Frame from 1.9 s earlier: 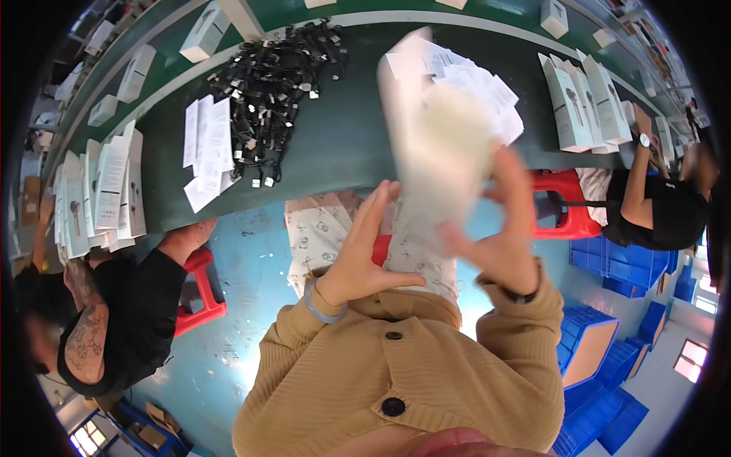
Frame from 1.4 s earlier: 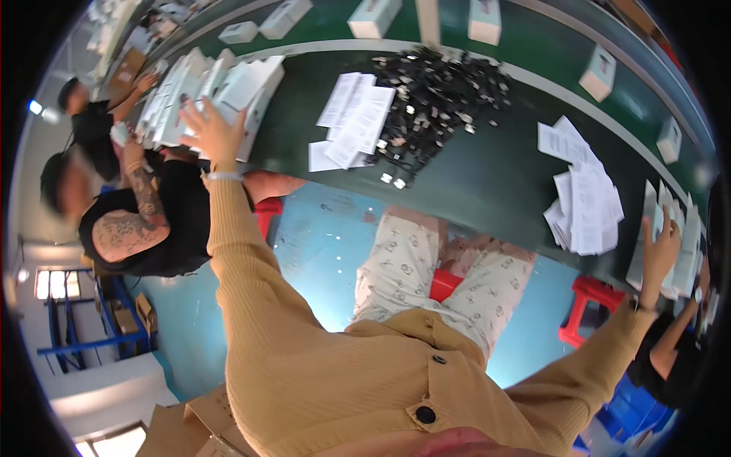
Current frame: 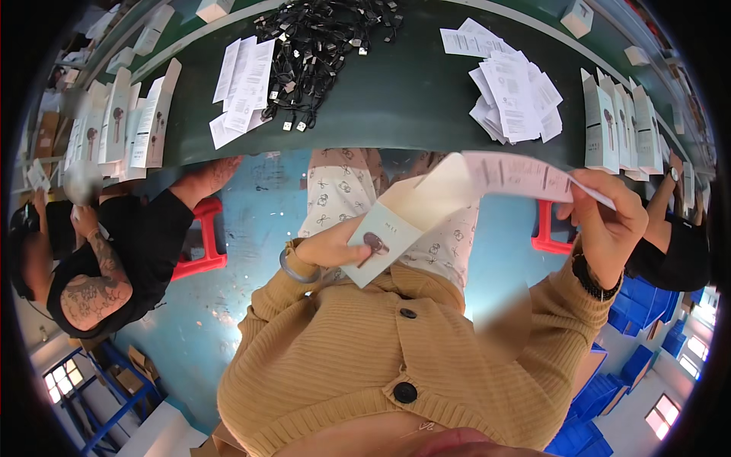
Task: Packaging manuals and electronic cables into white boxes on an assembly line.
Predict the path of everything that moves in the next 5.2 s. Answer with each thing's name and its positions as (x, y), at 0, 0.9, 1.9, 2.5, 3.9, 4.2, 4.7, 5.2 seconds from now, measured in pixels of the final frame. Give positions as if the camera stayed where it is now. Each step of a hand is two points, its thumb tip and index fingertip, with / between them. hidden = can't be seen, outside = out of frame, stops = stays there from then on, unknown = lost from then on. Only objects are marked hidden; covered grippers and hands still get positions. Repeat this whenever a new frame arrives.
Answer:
white product box: (394, 228) (381, 193) (458, 152) (570, 133) (601, 125) stops
white product box: hidden hidden hidden hidden (340, 282) (330, 286) (366, 214) (386, 200)
printed paper manual: (531, 179) (396, 186) hidden hidden hidden hidden hidden hidden
printed paper manual: hidden hidden hidden hidden hidden (541, 103) (492, 169) (400, 192)
left hand: (373, 268)/(389, 222) (372, 253)/(368, 203) (449, 253)/(432, 170) (483, 213)/(485, 115) (342, 274)/(343, 255) (335, 279)/(346, 254) (355, 268)/(360, 199) (378, 267)/(374, 185)
right hand: (576, 187)/(574, 171) (401, 160)/(391, 132) (445, 248)/(483, 183) (568, 150)/(599, 107) (537, 128)/(541, 123) (556, 121)/(558, 121) (550, 170)/(541, 152) (426, 189)/(408, 149)

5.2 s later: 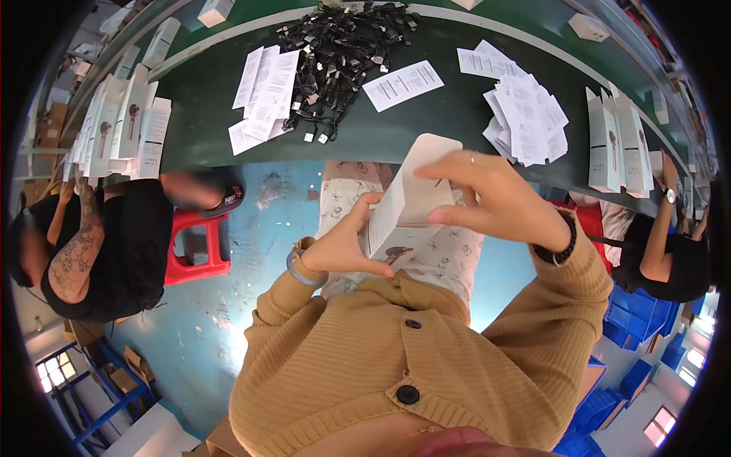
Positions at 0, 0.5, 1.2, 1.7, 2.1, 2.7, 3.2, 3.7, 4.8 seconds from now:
white product box: (405, 211) (368, 187) (437, 165) (627, 129) (624, 136) (635, 130) stops
white product box: hidden hidden hidden hidden (134, 107) (132, 114) (178, 99) (441, 171) (405, 174)
printed paper manual: (413, 206) (368, 196) (422, 183) hidden hidden hidden hidden hidden hidden
printed paper manual: hidden hidden hidden hidden hidden hidden (534, 118) (555, 149) hidden
black USB cable: hidden (395, 38) (413, 203) hidden hidden hidden hidden hidden hidden
black USB cable: hidden hidden hidden hidden hidden (402, 59) (402, 59) (402, 59) (416, 185)
left hand: (392, 277)/(388, 198) (373, 245)/(363, 179) (428, 248)/(423, 169) (426, 160)/(403, 94) (209, 114)/(168, 103) (146, 129)/(123, 125) (186, 143)/(171, 122) (405, 240)/(406, 180) (388, 240)/(381, 181)
right hand: (443, 202)/(427, 165) (405, 46)/(397, 38) (501, 217)/(517, 147) (619, 156)/(635, 135) (593, 154)/(598, 135) (538, 163)/(537, 122) (546, 160)/(535, 139) (593, 164)/(581, 143) (456, 194)/(443, 158)

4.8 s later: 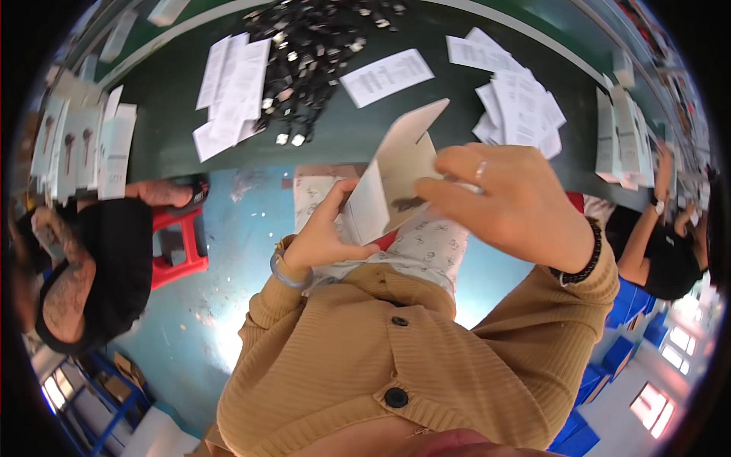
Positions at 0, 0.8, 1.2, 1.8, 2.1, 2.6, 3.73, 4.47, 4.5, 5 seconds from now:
white product box: (394, 183) (626, 136) (632, 138) (632, 138) (632, 138) (632, 138) hidden hidden hidden hidden
white product box: hidden hidden (68, 139) (130, 132) (374, 154) (453, 187) (336, 188) (498, 161) (518, 152) (605, 133)
printed paper manual: hidden hidden hidden hidden (522, 113) (563, 144) (338, 195) hidden hidden hidden
left hand: (375, 248)/(365, 183) (239, 131)/(199, 100) (97, 127)/(61, 131) (168, 166)/(127, 140) (371, 215)/(354, 167) (429, 237)/(420, 172) (353, 241)/(330, 180) (440, 284)/(453, 172) (427, 285)/(455, 164) (157, 126)/(121, 117)
right hand: (454, 214)/(443, 178) (603, 144)/(616, 135) (525, 162)/(521, 124) (546, 146)/(553, 122) (523, 157)/(522, 137) (584, 167)/(582, 151) (397, 42)/(391, 33) (474, 247)/(513, 178) (491, 236)/(534, 170) (601, 137)/(612, 125)

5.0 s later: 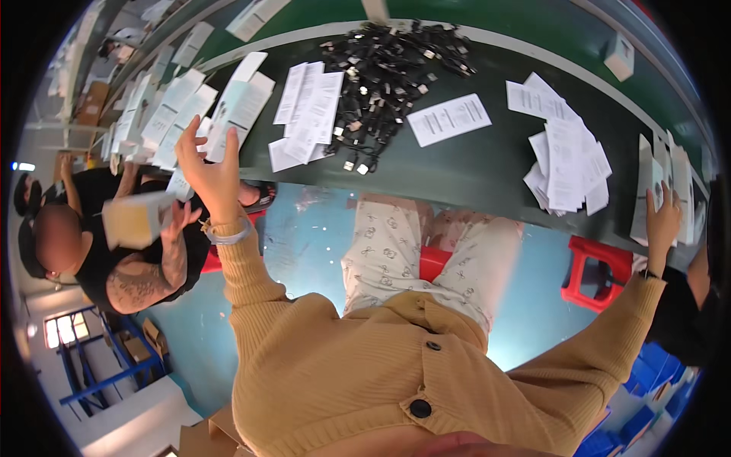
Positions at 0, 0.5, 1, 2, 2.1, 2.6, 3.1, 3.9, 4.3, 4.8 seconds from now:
white product box: (238, 112) (251, 91) (390, 213) (409, 205) (408, 204) (463, 206) (646, 194) (650, 189) stops
white product box: hidden hidden hidden (257, 126) (257, 126) (257, 126) (257, 126) (251, 106) (300, 159) (463, 246)
printed paper manual: hidden (574, 157) (589, 163) (404, 206) (404, 206) (453, 223) hidden hidden hidden hidden
printed paper manual: hidden hidden hidden hidden hidden hidden hidden (579, 161) (585, 164) (554, 242)
left hand: (239, 131)/(207, 117) (268, 113)/(227, 89) (373, 270)/(368, 194) (400, 260)/(398, 198) (398, 258)/(397, 196) (447, 285)/(455, 204) (392, 193)/(375, 141) (258, 138)/(219, 120) (304, 217)/(291, 145) (423, 289)/(442, 220)
right hand: (650, 193)/(662, 180) (572, 209)/(571, 180) (613, 194)/(611, 174) (465, 71)/(474, 66) (473, 65)/(480, 59) (486, 300)/(519, 222) (641, 203)/(654, 184) (578, 200)/(574, 187) (589, 193)/(589, 188) (615, 237)/(620, 229)

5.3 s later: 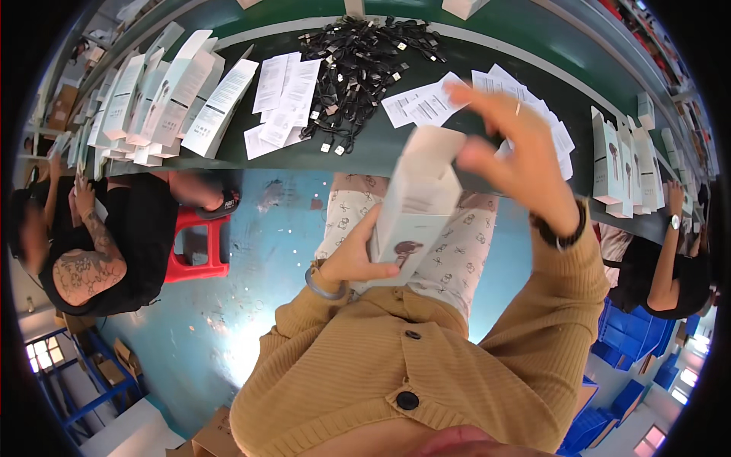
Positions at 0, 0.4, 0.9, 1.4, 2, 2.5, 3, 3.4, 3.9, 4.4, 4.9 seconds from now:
white product box: (413, 211) (368, 196) (422, 189) (500, 190) (605, 145) (600, 153) stops
white product box: (219, 110) (219, 110) (219, 110) (219, 110) (219, 110) (216, 92) (337, 115) (422, 177) (372, 214) (371, 220) (375, 223)
printed paper manual: (418, 200) (367, 198) hidden hidden hidden hidden hidden hidden hidden hidden hidden
printed paper manual: hidden hidden hidden hidden hidden (558, 143) (569, 146) (540, 195) (417, 161) (394, 164) (390, 201)
black USB cable: hidden (404, 68) (540, 169) hidden hidden hidden hidden hidden hidden hidden hidden
left hand: (395, 272)/(399, 205) (374, 249)/(365, 198) (409, 236)/(401, 178) (466, 245)/(483, 195) (264, 119)/(236, 90) (224, 117)/(193, 100) (357, 191)/(321, 131) (409, 255)/(396, 171) (378, 273)/(355, 205) (378, 273)/(356, 214) (384, 272)/(360, 216)
right hand: (452, 142)/(448, 93) (412, 77)/(410, 64) (512, 160)/(513, 130) (484, 261)/(528, 206) (579, 163)/(597, 141) (543, 176)/(545, 169) (585, 172)/(585, 165) (596, 211)/(597, 200) (472, 139)/(461, 133) (406, 157)/(407, 155) (399, 197)/(399, 192)

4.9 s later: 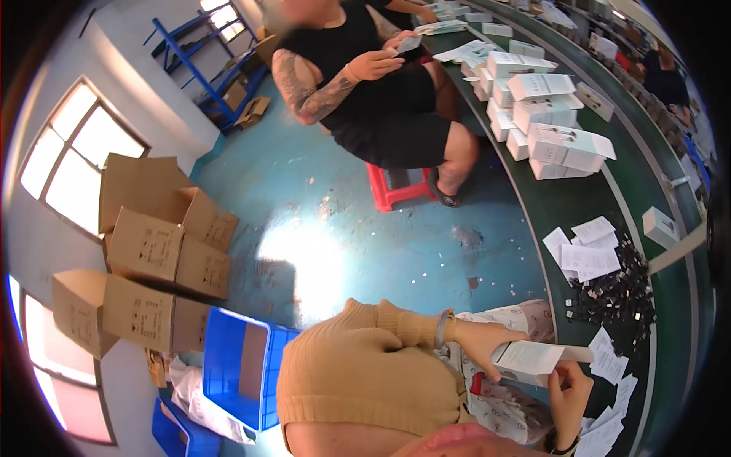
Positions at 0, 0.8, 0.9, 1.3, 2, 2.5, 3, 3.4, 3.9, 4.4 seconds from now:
white product box: (535, 362) (527, 290) (522, 296) (529, 339) (527, 350) (516, 388) (566, 389) outside outside outside
white product box: (568, 146) (568, 146) (568, 146) (568, 146) (568, 146) (568, 146) (568, 146) (568, 146) (568, 146) (600, 177)
black USB cable: hidden hidden hidden (621, 303) (589, 364) (552, 402) hidden hidden hidden hidden
left hand: (492, 381)/(528, 346) (511, 340)/(537, 311) (507, 343)/(528, 322) (515, 360)/(542, 325) (502, 373)/(534, 339) (497, 398)/(540, 375) (529, 415)/(550, 409) (562, 363)/(592, 335) (573, 171)/(575, 131) (588, 200)/(581, 157)
right hand: (555, 371)/(558, 369) (606, 324)/(618, 318) (607, 312)/(620, 312) (616, 294)/(625, 299) (596, 377)/(605, 366) (545, 427)/(562, 414) (513, 427)/(550, 426) outside (576, 455)/(602, 450) (565, 454)/(584, 445)

